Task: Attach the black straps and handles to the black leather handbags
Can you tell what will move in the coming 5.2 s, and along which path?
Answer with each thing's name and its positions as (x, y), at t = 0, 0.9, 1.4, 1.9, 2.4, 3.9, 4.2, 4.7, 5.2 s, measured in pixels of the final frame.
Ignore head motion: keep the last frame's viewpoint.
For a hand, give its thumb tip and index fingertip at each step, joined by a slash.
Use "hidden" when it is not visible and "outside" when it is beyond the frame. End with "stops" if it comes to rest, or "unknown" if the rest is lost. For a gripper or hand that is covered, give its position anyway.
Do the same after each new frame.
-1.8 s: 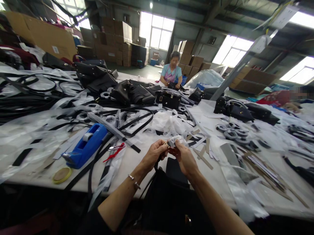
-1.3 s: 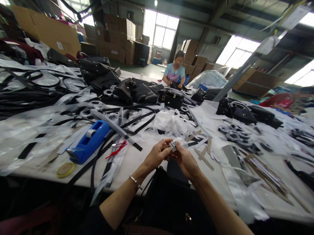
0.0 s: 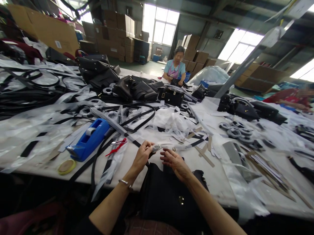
black leather handbag with gold clasp: (172, 193) (174, 190) (178, 185) (181, 183) (177, 169) outside outside outside outside
black strap with clear plastic wrap: (169, 146) (173, 141) (179, 144) (187, 144) (201, 156) (229, 160) (219, 152) (214, 146) (193, 134)
left hand: (155, 146)/(152, 149) (148, 167)/(147, 171) (157, 149)/(153, 145) (159, 148)/(157, 152) (182, 138)/(182, 131) (173, 183)/(170, 181) (149, 186)/(150, 176) (147, 183)/(147, 175) (151, 181)/(154, 176)
right hand: (166, 152)/(162, 150) (162, 148)/(160, 150) (192, 146)/(190, 145) (199, 155)/(199, 157) (203, 173)/(199, 172) (200, 185)/(195, 176) (181, 177)/(179, 169) (166, 170)/(165, 166) (161, 179)/(154, 177)

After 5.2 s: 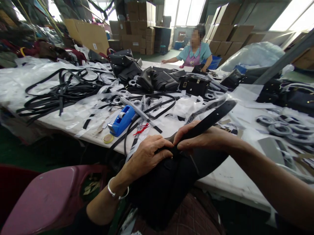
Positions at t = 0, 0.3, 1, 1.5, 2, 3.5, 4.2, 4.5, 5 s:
black leather handbag with gold clasp: (168, 181) (168, 182) (165, 181) (163, 185) (165, 184) (166, 178) (166, 173) (165, 183) (165, 178)
black strap with clear plastic wrap: (216, 112) (212, 112) (208, 113) (193, 115) (201, 118) (193, 113) (188, 124) (187, 125) (193, 124)
left hand: (171, 151)/(174, 149) (173, 151)/(173, 150) (172, 151)/(167, 151) (172, 153)/(169, 151) (171, 150)/(174, 151) (178, 148)/(180, 149) (173, 137)/(173, 138) (170, 138)/(172, 138) (172, 139)/(168, 140)
right hand: (180, 148)/(174, 147) (180, 150)/(176, 148) (176, 146)/(178, 147) (173, 149)/(178, 156) (180, 150)/(193, 158) (175, 192)/(187, 196) outside (188, 152)/(194, 155) (176, 149)/(173, 152)

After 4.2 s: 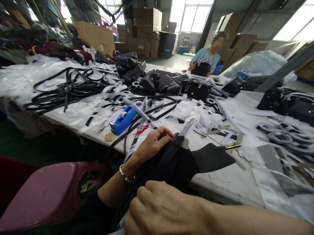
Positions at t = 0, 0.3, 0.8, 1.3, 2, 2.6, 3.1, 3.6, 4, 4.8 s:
black leather handbag with gold clasp: (164, 171) (163, 179) (163, 175) (161, 181) (162, 182) (162, 183) (162, 183) (159, 185) (160, 181) (201, 156)
black strap with clear plastic wrap: (187, 125) (186, 126) (192, 125) (189, 131) (190, 132) (188, 130) (188, 129) (185, 133) (186, 130) (212, 118)
left hand: (172, 137)/(173, 138) (170, 137)/(171, 138) (171, 139)/(168, 140) (166, 166)/(157, 163) (165, 163)/(157, 169) (165, 160)/(158, 166) (166, 161)/(159, 167) (166, 165)/(158, 169) (158, 159)/(165, 149) (200, 137)/(195, 143)
right hand: outside/(143, 227) (186, 151)/(191, 155) (174, 148)/(172, 151) (173, 160)/(172, 164) (172, 164)/(173, 168) (170, 161)/(169, 166) (172, 163)/(172, 169) (170, 164)/(177, 172) (167, 162)/(170, 165) (208, 185)/(189, 150)

